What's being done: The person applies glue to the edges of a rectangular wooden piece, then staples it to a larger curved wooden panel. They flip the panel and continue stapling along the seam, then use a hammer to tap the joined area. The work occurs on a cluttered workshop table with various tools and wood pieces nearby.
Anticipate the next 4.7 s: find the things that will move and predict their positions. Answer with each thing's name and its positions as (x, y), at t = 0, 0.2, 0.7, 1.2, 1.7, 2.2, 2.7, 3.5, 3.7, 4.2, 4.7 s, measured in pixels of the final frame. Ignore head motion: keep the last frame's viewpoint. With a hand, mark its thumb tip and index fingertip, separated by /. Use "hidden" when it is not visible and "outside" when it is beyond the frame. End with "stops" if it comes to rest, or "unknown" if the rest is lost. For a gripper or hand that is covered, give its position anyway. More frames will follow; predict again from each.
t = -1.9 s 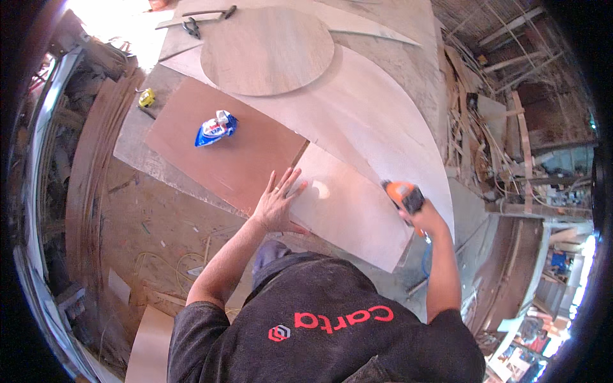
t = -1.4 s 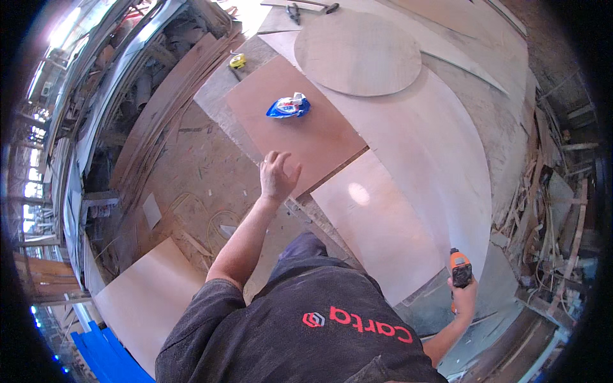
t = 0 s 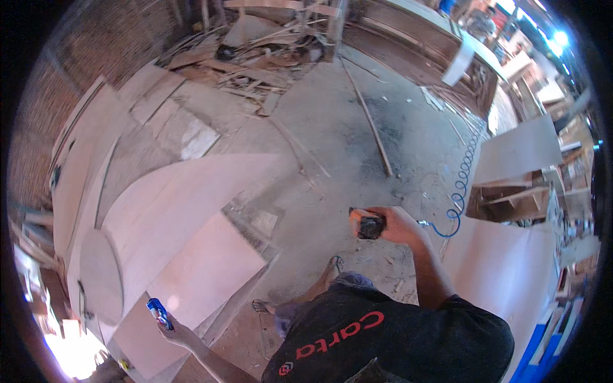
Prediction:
orange pneumatic staple gun: (368, 224) (393, 205) (431, 159) (403, 113) (311, 81) (209, 91) (120, 127) (111, 137) stops
blue and white glue pouch: (159, 313) (170, 269) (193, 167) (237, 123) (229, 184) (172, 184) (139, 158) (131, 162) stops
round plywood disc: (101, 278) (101, 278) (101, 278) (101, 278) (101, 278) (101, 278) (101, 278) (101, 278) (101, 278) (113, 287) (109, 285)
curved plywood panel with two attached rectangular boards: (163, 239) (163, 239) (163, 239) (163, 239) (163, 239) (163, 239) (163, 239) (163, 239) (163, 239) (163, 239) (171, 263)
left hand: (165, 311)/(159, 312) (176, 272)/(170, 272) (197, 177)/(190, 175) (236, 142)/(227, 142) (238, 198)/(231, 205) (189, 196)/(182, 200) (157, 170)/(148, 172) (163, 172)/(149, 186) (197, 192)/(197, 200) (279, 203)/(288, 203) (282, 202)/(289, 193)
right hand: (374, 230)/(367, 211) (396, 214)/(391, 196) (427, 172)/(427, 159) (402, 124)/(400, 120) (316, 87)/(302, 79) (217, 93)/(207, 92) (128, 127)/(120, 123) (122, 144)/(115, 139) (120, 163)/(117, 161) (108, 242)/(109, 239) (98, 246)/(100, 249)

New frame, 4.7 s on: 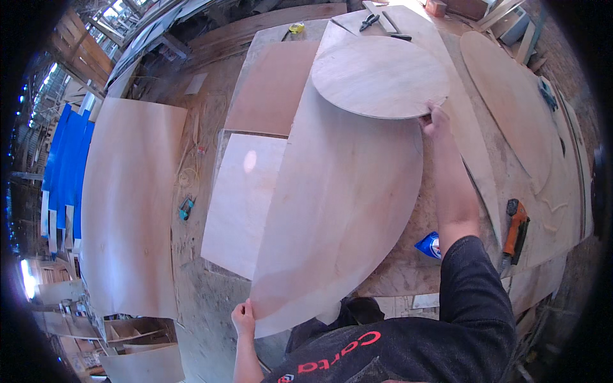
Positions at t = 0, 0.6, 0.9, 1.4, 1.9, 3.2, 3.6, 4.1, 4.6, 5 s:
round plywood disc: (380, 77) (489, 146) (478, 148) stops
curved plywood panel with two attached rectangular boards: (321, 177) (329, 175) (326, 179) (324, 177) (313, 187) (332, 169) (331, 171) (311, 184) (273, 179) (293, 180)
left hand: (248, 300)/(251, 308) (262, 296)/(263, 299) (270, 295)/(274, 297) (268, 293)/(272, 296) (248, 295)/(253, 297) (194, 255)/(197, 252) (198, 223)/(201, 221) (200, 180)/(203, 183) (207, 175)/(211, 186) (219, 168)/(222, 174)
right hand: (428, 100)/(426, 99) (506, 205)/(508, 206) (381, 287)/(381, 292) (312, 302)/(314, 298) (291, 308)/(289, 308) (305, 321)/(303, 312) (292, 324)/(298, 319) (256, 327)/(262, 324) (208, 290)/(223, 296) (236, 295)/(248, 291)

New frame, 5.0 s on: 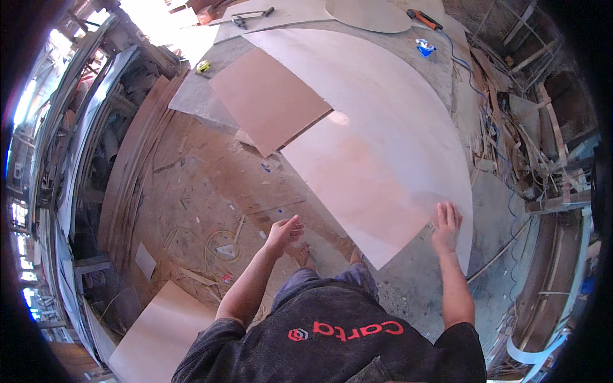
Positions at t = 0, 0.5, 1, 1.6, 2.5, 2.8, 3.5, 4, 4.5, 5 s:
curved plywood panel with two attached rectangular boards: (354, 120) (345, 122) (331, 122) (349, 114) (443, 39) (433, 35) (426, 13) (428, 50) (429, 39) (429, 49)
left hand: (296, 215)/(300, 221) (236, 176)/(256, 171) (227, 113)/(199, 92) (195, 79)/(189, 68) outside outside outside outside outside outside
right hand: (440, 225)/(440, 203) (454, 247)/(452, 222) (480, 274)/(478, 241) (484, 312)/(495, 281) (573, 207)/(580, 170) (576, 167)/(586, 147) (570, 184)/(577, 177) (574, 202)/(585, 191) stops

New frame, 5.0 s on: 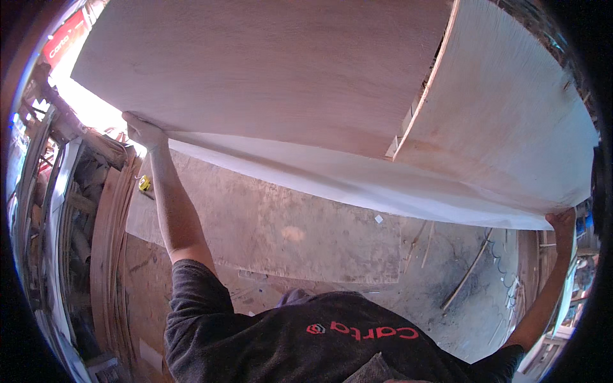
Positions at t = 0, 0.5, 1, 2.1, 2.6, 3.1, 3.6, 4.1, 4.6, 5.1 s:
curved plywood panel with two attached rectangular boards: (374, 153) (338, 202) (302, 226) (308, 229) (306, 220) (304, 215) (310, 213) stops
left hand: (121, 116)/(137, 102) (53, 206)/(65, 184) (76, 193)/(87, 184) (185, 168)/(181, 184) (180, 163)/(167, 166) (267, 238)/(253, 221) (276, 288)/(261, 274) (361, 268)/(341, 256) (374, 260)/(349, 252) (366, 213)/(334, 210)
right hand: (550, 218)/(560, 201) (542, 217)/(555, 190) (499, 231)/(505, 199) (437, 208)/(433, 195) (428, 193)/(421, 181) (423, 194)/(430, 178) (391, 343)/(393, 342) (440, 307)/(440, 305) (444, 294)/(444, 292) (466, 212)/(466, 212)

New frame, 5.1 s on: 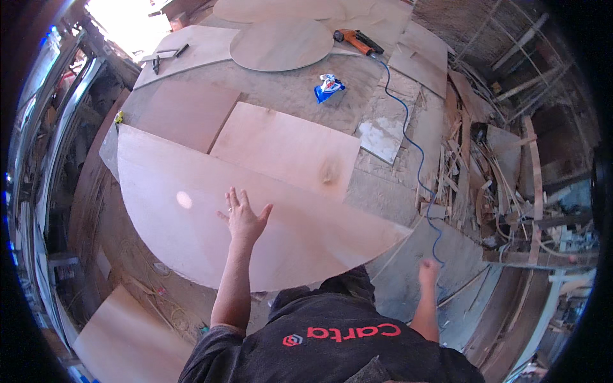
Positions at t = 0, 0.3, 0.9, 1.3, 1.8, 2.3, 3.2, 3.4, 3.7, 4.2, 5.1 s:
orange pneumatic staple gun: (357, 41) (357, 41) (372, 50) (380, 55) (367, 150) (326, 196) (323, 192) (326, 185) (304, 183) (288, 182) (262, 173)
left hand: (271, 208)/(242, 191) (276, 220)/(235, 205) (284, 221)/(234, 202) (283, 219)/(232, 202) (282, 212)/(239, 192) (284, 212)/(266, 176) (287, 212)/(269, 174) (282, 209)/(257, 173) (252, 221)/(217, 193) stops
right hand: (421, 262)/(423, 262) (417, 128)/(420, 133) unknown

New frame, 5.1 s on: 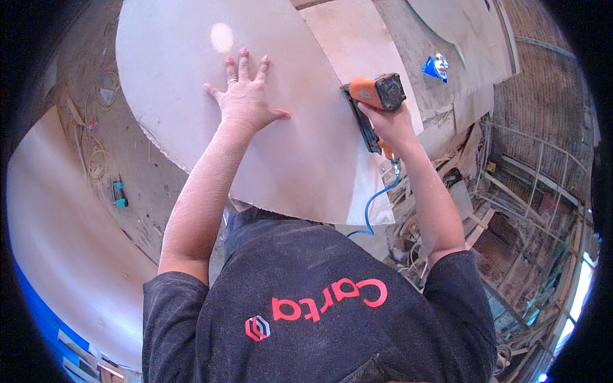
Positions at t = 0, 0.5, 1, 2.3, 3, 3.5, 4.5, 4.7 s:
orange pneumatic staple gun: (374, 100) (374, 97) (359, 49) (348, 29) (339, 23) (366, 51) (356, 123) (349, 86)
right hand: (363, 107)/(369, 96) (362, 105)/(367, 91) (342, 57)/(347, 53) (332, 35)/(345, 38) (325, 31)/(334, 29) (349, 62)/(358, 61) (334, 129)/(352, 120) (325, 91)/(353, 78)

